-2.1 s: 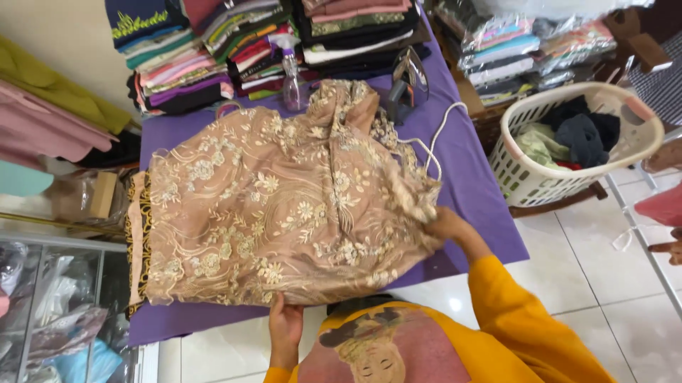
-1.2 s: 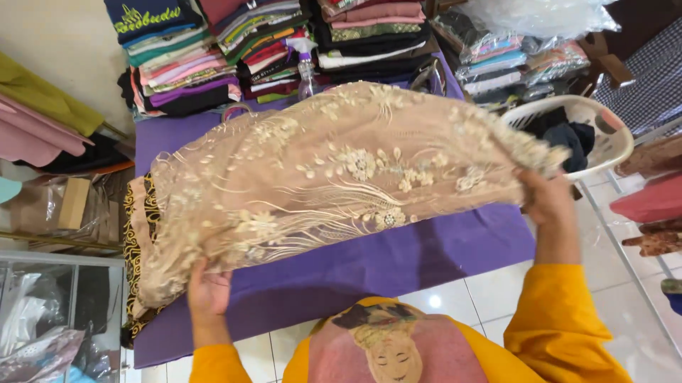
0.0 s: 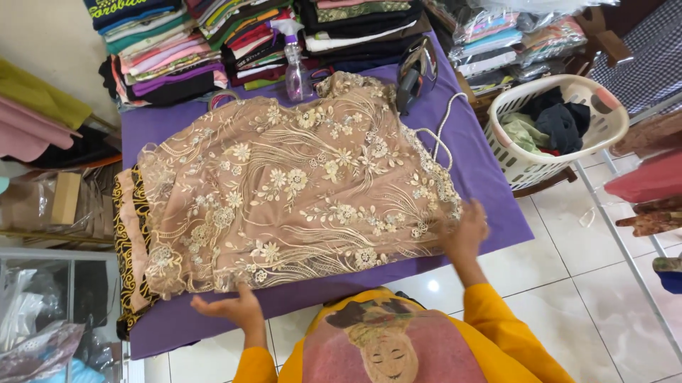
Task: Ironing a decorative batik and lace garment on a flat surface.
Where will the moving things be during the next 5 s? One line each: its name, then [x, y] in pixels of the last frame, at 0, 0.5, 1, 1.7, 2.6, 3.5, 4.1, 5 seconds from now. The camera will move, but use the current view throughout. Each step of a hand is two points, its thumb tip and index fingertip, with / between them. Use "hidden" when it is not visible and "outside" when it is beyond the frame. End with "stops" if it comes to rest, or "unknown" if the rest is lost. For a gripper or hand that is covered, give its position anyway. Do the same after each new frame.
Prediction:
beige floral lace garment with batik trim: [298, 191] [299, 188] [301, 190] [280, 194] [299, 186] [298, 180] [302, 181] [282, 194]
left hand: [234, 282]/[196, 302] [258, 269]/[221, 281] [149, 276]/[156, 276] [328, 271]/[318, 245] [379, 265]/[364, 230] [380, 263]/[366, 231] [376, 258]/[370, 235] [368, 263]/[357, 239]
right hand: [442, 221]/[463, 200] [398, 241]/[401, 224] [397, 240]/[399, 223] [395, 235]/[398, 220] [471, 219]/[474, 213] [470, 216]/[470, 213] [453, 241]/[451, 235] [429, 220]/[428, 209]

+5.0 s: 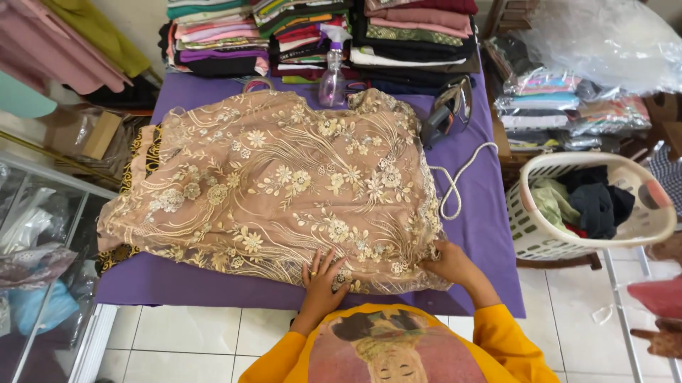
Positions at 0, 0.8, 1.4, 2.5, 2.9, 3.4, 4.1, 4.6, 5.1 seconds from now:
beige floral lace garment with batik trim: [288, 191] [282, 182] [280, 198] [278, 169] [276, 174] [278, 171] [279, 174] [281, 174] [279, 181]
left hand: [347, 286]/[345, 259] [269, 242]/[280, 224] [270, 286]/[261, 285] [280, 246]/[294, 244] [312, 260]/[318, 260] [301, 262]/[314, 259] [303, 264]/[322, 262] [308, 266]/[321, 261] [198, 217]/[207, 195]
right hand: [423, 265]/[426, 253] [413, 198]/[411, 185] [371, 262]/[367, 256] [330, 256]/[326, 243] [334, 270]/[328, 250] [322, 275]/[317, 256] [327, 278]/[318, 263] [328, 285]/[323, 271] [307, 271]/[301, 257]

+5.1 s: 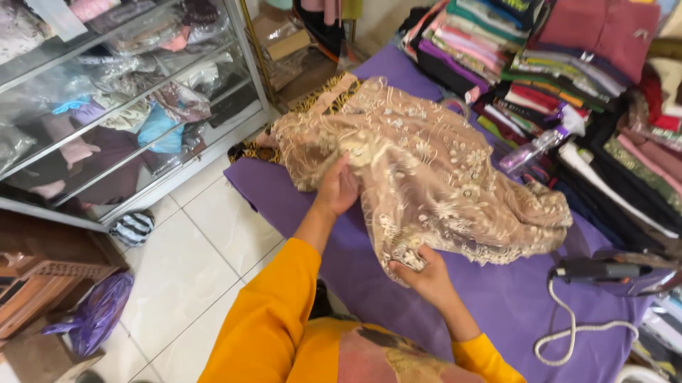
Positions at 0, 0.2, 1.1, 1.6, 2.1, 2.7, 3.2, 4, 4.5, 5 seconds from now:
beige floral lace garment with batik trim: [416, 176] [418, 171] [413, 164] [416, 164] [417, 158] [416, 160] [413, 174] [402, 169] [400, 174] [424, 184]
left hand: [346, 156]/[360, 143] [347, 166]/[354, 148] [362, 247]/[366, 253] [352, 247]/[361, 258] [344, 242]/[358, 252] [361, 260]/[365, 275] [384, 293]/[377, 301] [353, 222]/[334, 210] [351, 191]/[351, 189] [336, 162]/[352, 164]
right hand: [390, 267]/[393, 252] [399, 262]/[403, 252] [390, 252]/[393, 231] [379, 250]/[375, 238] [370, 245]/[366, 235] [399, 300]/[393, 287] [417, 304]/[410, 290] [467, 341]/[461, 337] [441, 333]/[461, 328] [543, 351]/[540, 333]

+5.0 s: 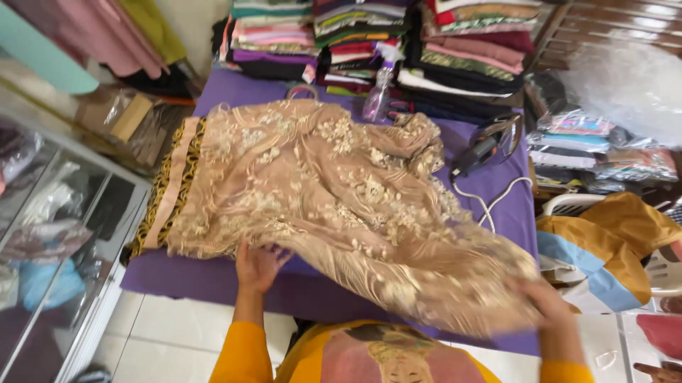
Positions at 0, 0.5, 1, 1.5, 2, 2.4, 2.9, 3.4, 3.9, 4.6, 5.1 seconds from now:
beige floral lace garment with batik trim: [336, 202] [368, 148] [319, 175] [328, 179] [327, 182] [324, 187] [328, 184] [327, 189] [331, 191] [325, 188] [325, 188]
black and chrome corded iron: [488, 145] [488, 145] [488, 145] [488, 145] [488, 145] [488, 145] [488, 145] [488, 145] [488, 145] [562, 117] [499, 257]
left hand: [247, 234]/[263, 226] [139, 180]/[155, 154] [263, 236]/[267, 234] [246, 244]/[230, 244] [342, 262]/[342, 249] [327, 254]/[328, 246] [321, 266]/[322, 264] [347, 256]/[341, 229] [355, 267]/[339, 230] stops
right hand: [508, 277]/[498, 262] [570, 151]/[571, 134] [471, 270]/[485, 269] [497, 286]/[506, 284] [435, 282]/[437, 274] [464, 275]/[476, 263] [475, 277]/[488, 275] [433, 252]/[435, 233] [477, 223]/[483, 218] [496, 163]/[501, 161] [442, 271]/[450, 263]

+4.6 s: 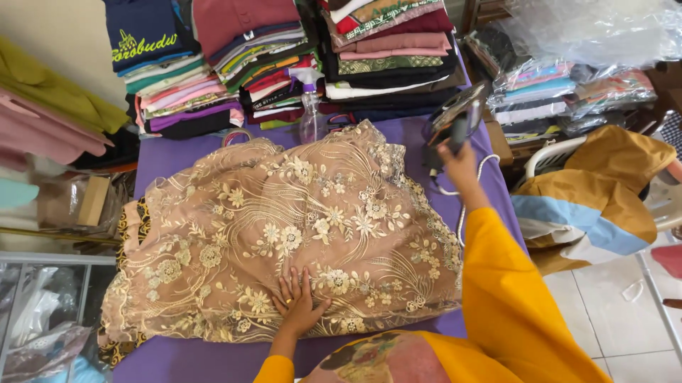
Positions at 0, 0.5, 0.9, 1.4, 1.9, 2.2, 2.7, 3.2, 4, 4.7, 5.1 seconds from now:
black and chrome corded iron: [456, 122] [422, 308] [421, 282] [435, 279] [374, 319] [410, 285] [442, 283] [389, 295] [433, 270] [440, 255] [476, 254]
left hand: [332, 302]/[304, 270] [329, 304]/[301, 270] [324, 301]/[297, 272] [299, 306]/[276, 286] [298, 308]/[272, 290] [318, 300]/[286, 275] [369, 323]/[347, 270] [351, 271]/[332, 242] [349, 273]/[319, 231] [350, 258]/[322, 218] [422, 206]/[436, 187]
right hand: [440, 149]/[444, 144] [409, 297]/[417, 281] [415, 267]/[433, 259] [428, 265]/[449, 260] [364, 321]/[382, 307] [404, 268]/[422, 263] [435, 265]/[454, 260] [387, 288]/[401, 282] [427, 259]/[441, 258] [428, 253]/[445, 257] [454, 259]/[469, 265]

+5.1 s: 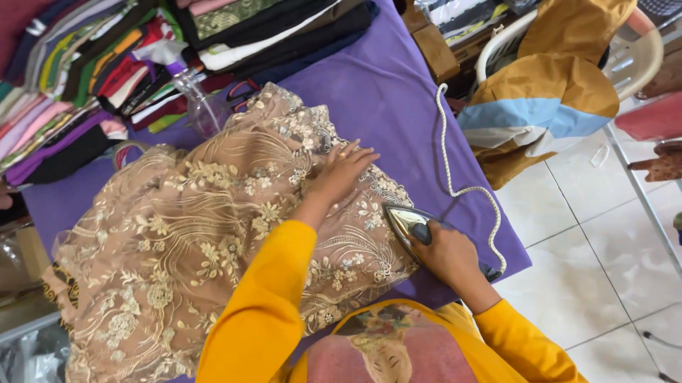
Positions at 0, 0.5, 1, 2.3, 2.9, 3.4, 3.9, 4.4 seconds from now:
black and chrome corded iron: [426, 239] [429, 232] [425, 228] [405, 207] [396, 198] [384, 188] [367, 172] [365, 171]
left hand: [364, 180]/[374, 154] [391, 183]/[394, 175] [397, 189]/[400, 184] [372, 174]/[377, 167] [351, 162]/[359, 152] [343, 132]/[348, 128] [352, 209]/[324, 171] [355, 232]/[320, 178]
right hand: [409, 237]/[428, 234] [412, 235]/[433, 233] [413, 228]/[435, 228] [389, 209]/[409, 205] [383, 197]/[404, 196] [372, 187]/[392, 182] [359, 157]/[379, 154] [352, 153]/[374, 151]

